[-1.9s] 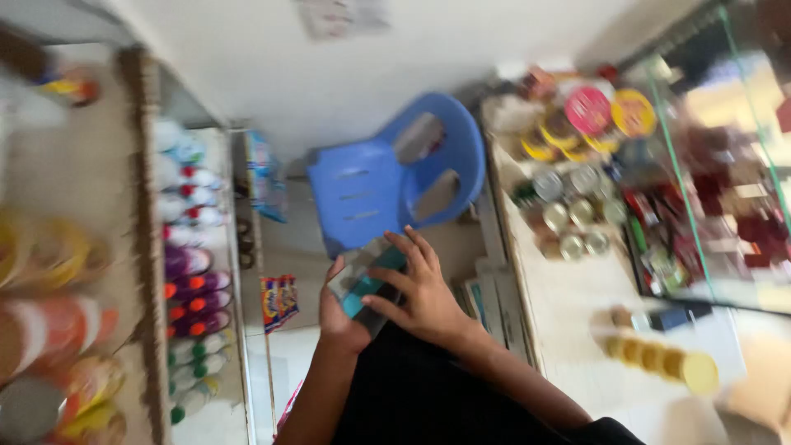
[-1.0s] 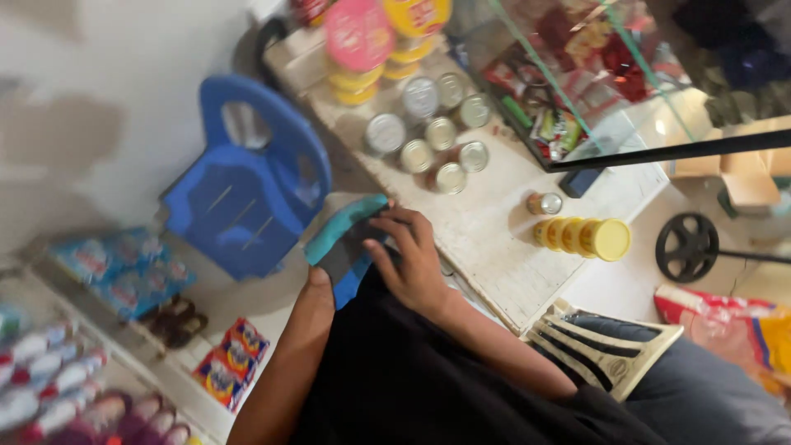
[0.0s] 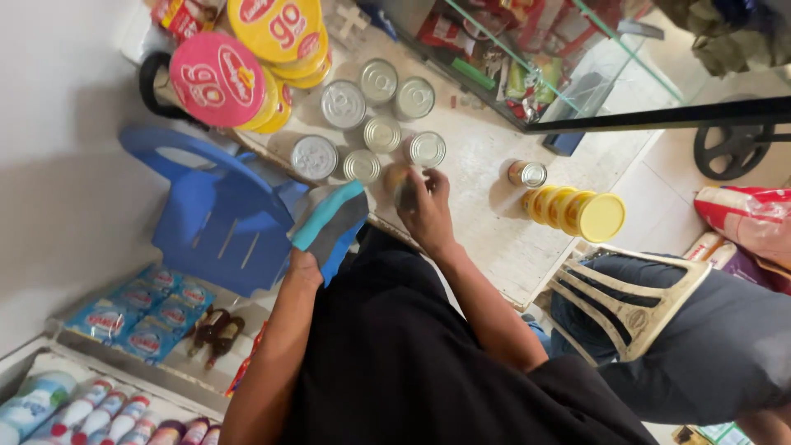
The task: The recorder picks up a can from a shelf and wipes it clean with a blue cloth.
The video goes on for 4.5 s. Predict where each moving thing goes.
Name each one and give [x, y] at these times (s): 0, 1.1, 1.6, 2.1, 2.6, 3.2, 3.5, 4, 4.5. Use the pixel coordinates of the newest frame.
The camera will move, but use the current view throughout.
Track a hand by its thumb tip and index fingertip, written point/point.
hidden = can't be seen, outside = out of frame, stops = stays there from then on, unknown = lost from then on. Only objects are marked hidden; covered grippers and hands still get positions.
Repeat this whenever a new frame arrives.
blue and grey striped cloth: [331, 226] [269, 29] [279, 137] [241, 204] [211, 307] [216, 295] [228, 247] [226, 266] [253, 287]
orange and yellow beef loaf can: [399, 183] outside [153, 118] [142, 276] [166, 352] [181, 302] [180, 303] [199, 312] [216, 295]
left hand: [334, 208]/[349, 193] [239, 19]/[277, 11] [266, 166]/[268, 150] [262, 226]/[262, 206] [217, 349]/[203, 307] [211, 319]/[170, 284] [240, 262]/[229, 243] [219, 273]/[196, 242] [236, 305]/[227, 282]
right hand: [400, 207]/[409, 169] [294, 84]/outside [272, 139]/[229, 50] [263, 239]/[190, 177] [257, 294]/[189, 288] [226, 271]/[177, 283] [231, 273]/[180, 285] [245, 287]/[188, 290] [247, 290]/[187, 285]

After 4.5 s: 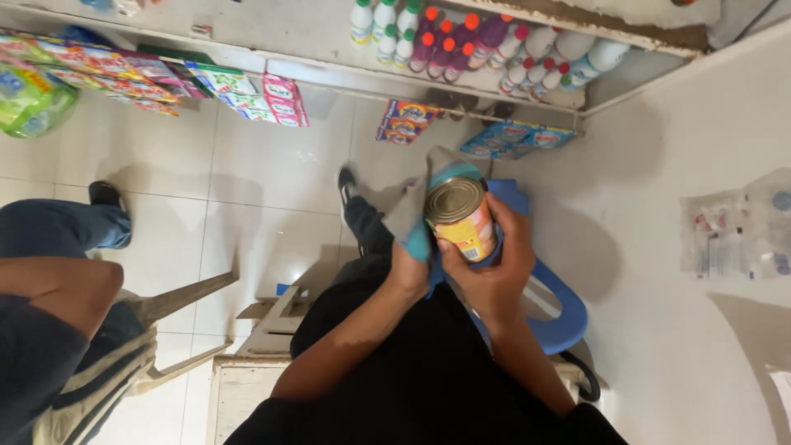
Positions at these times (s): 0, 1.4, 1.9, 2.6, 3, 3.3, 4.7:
blue and grey striped cloth: [418, 213] [411, 195] [420, 184] [423, 172] [438, 177] [432, 175] [432, 173]
orange and yellow beef loaf can: [461, 220] [436, 234] [447, 224] [442, 215] [453, 212] [450, 213] [452, 205]
left hand: [416, 193]/[432, 183] [373, 192]/[404, 185] [382, 194]/[419, 187] [377, 180]/[415, 169] [397, 170]/[437, 162] [390, 172]/[424, 165] [400, 160]/[433, 156]
right hand: [441, 242]/[488, 199] [425, 267]/[465, 205] [442, 252]/[471, 212] [434, 259]/[477, 206] [458, 242]/[482, 213] [428, 258]/[473, 210] [489, 224]/[476, 212]

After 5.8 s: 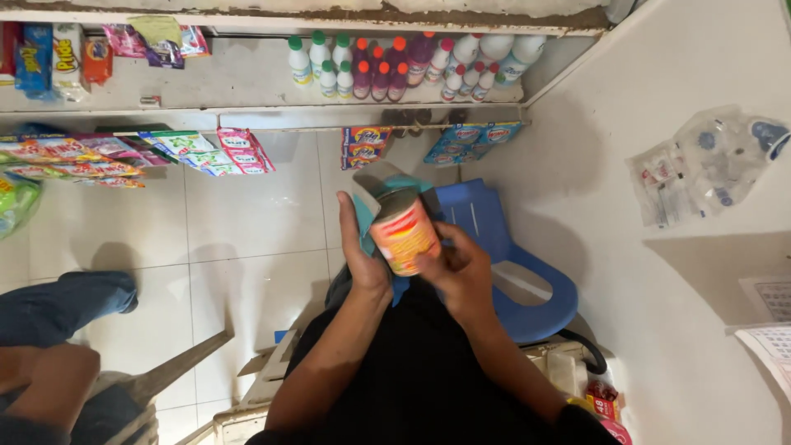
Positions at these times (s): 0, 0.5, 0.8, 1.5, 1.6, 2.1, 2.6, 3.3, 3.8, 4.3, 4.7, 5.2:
blue and grey striped cloth: [383, 198] [380, 204] [399, 199] [348, 241] [342, 224] [349, 234] [359, 256] [382, 258] [380, 266] [391, 269] [377, 279] [368, 288]
orange and yellow beef loaf can: [404, 232] [407, 235] [386, 245] [372, 231] [361, 240] [378, 232] [404, 247] [413, 252] [406, 252] [413, 251] [406, 251] [390, 265]
left hand: [335, 197]/[375, 183] [345, 201]/[374, 190] [351, 196]/[378, 184] [273, 231]/[292, 215] [269, 233]/[287, 216] [270, 240]/[286, 218] [369, 226]/[376, 194] [375, 240]/[383, 205] [369, 255]/[372, 208] [387, 259]/[378, 212] [373, 267]/[362, 216] [367, 278]/[356, 221]
right hand: [413, 263]/[425, 229] [387, 269]/[424, 214] [371, 274]/[398, 225] [348, 261]/[389, 200] [339, 269]/[377, 209] [355, 263]/[399, 204] [376, 276]/[425, 221] [390, 281]/[424, 232] [386, 286]/[417, 230] [397, 274]/[427, 233] [393, 271]/[418, 232] [362, 292]/[407, 244]

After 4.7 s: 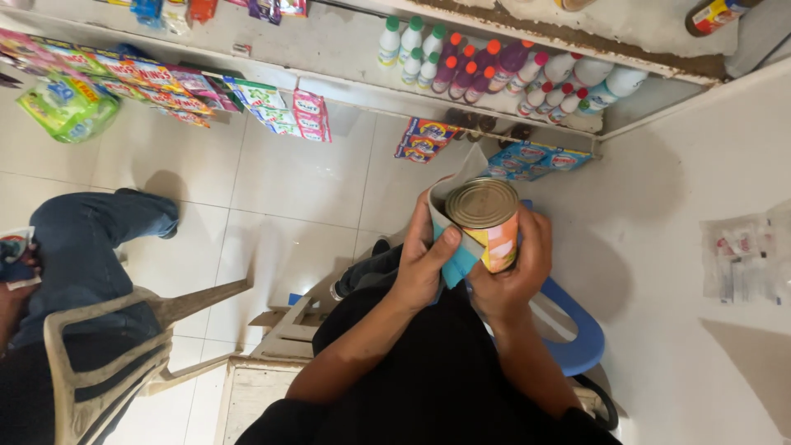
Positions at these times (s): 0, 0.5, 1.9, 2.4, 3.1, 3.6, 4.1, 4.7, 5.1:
blue and grey striped cloth: [452, 242] [439, 250] [414, 249] [423, 241] [426, 243] [405, 249] [409, 244] [401, 236] [401, 233]
orange and yellow beef loaf can: [486, 222] [468, 232] [455, 234] [458, 239] [458, 232] [442, 245] [446, 237] [440, 234] [441, 228]
left hand: [455, 228]/[450, 179] [445, 238]/[440, 184] [427, 242]/[393, 203] [423, 198]/[424, 186] [422, 227]/[412, 193] [376, 217]/[399, 198] [372, 215]/[397, 202] [367, 211]/[389, 191] [409, 218]/[389, 187]
right hand: [468, 240]/[503, 207] [435, 251]/[489, 216] [426, 257]/[475, 208] [426, 269]/[477, 214] [430, 260]/[483, 206] [449, 271]/[465, 220] [441, 264]/[483, 214] [440, 265]/[470, 223] [435, 272]/[485, 217]

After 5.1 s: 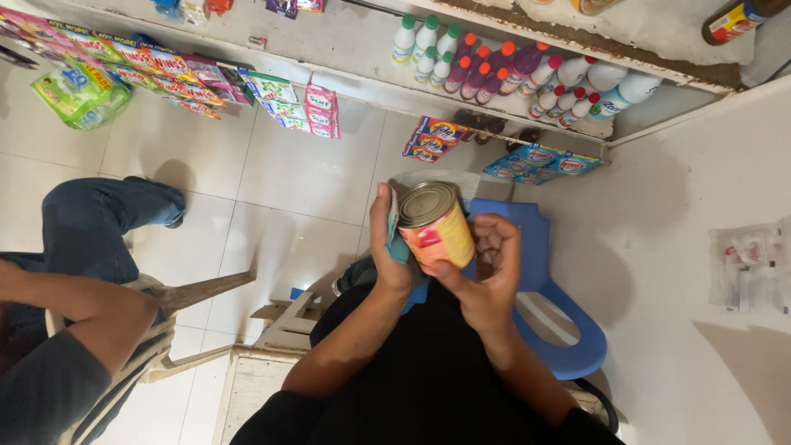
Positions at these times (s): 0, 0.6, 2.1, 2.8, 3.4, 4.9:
blue and grey striped cloth: [397, 232] [394, 232] [413, 224] [414, 224] [419, 218] [424, 244]
orange and yellow beef loaf can: [435, 227] [430, 224] [445, 232] [445, 235] [446, 234] [462, 236]
left hand: [405, 217]/[386, 186] [374, 192]/[394, 182] [402, 197]/[408, 174] [405, 188]/[421, 175] [403, 188]/[418, 177] [411, 199]/[452, 195]
right hand: [427, 270]/[479, 219] [422, 263]/[448, 223] [435, 261]/[461, 211] [428, 263]/[450, 215] [413, 261]/[452, 210] [436, 257]/[470, 208]

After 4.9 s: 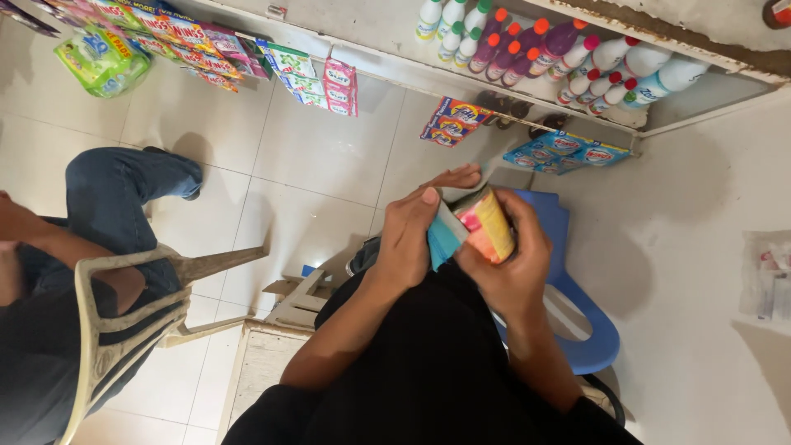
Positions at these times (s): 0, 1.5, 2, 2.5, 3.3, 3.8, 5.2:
blue and grey striped cloth: [445, 232] [450, 240] [452, 235] [454, 239] [458, 245] [446, 246] [453, 238]
orange and yellow beef loaf can: [483, 225] [492, 229] [494, 233] [492, 241] [500, 231] [493, 231] [517, 221]
left hand: [434, 184]/[477, 181] [440, 200]/[487, 196] [441, 193]/[484, 193] [448, 200]/[488, 200] [450, 206]/[493, 204] [427, 210]/[480, 203] [439, 196]/[449, 210]
right hand: [454, 245]/[493, 196] [465, 241]/[505, 195] [464, 251]/[505, 201] [457, 257]/[500, 209] [466, 238]/[513, 199] [457, 241]/[503, 198] [495, 250]/[553, 199]

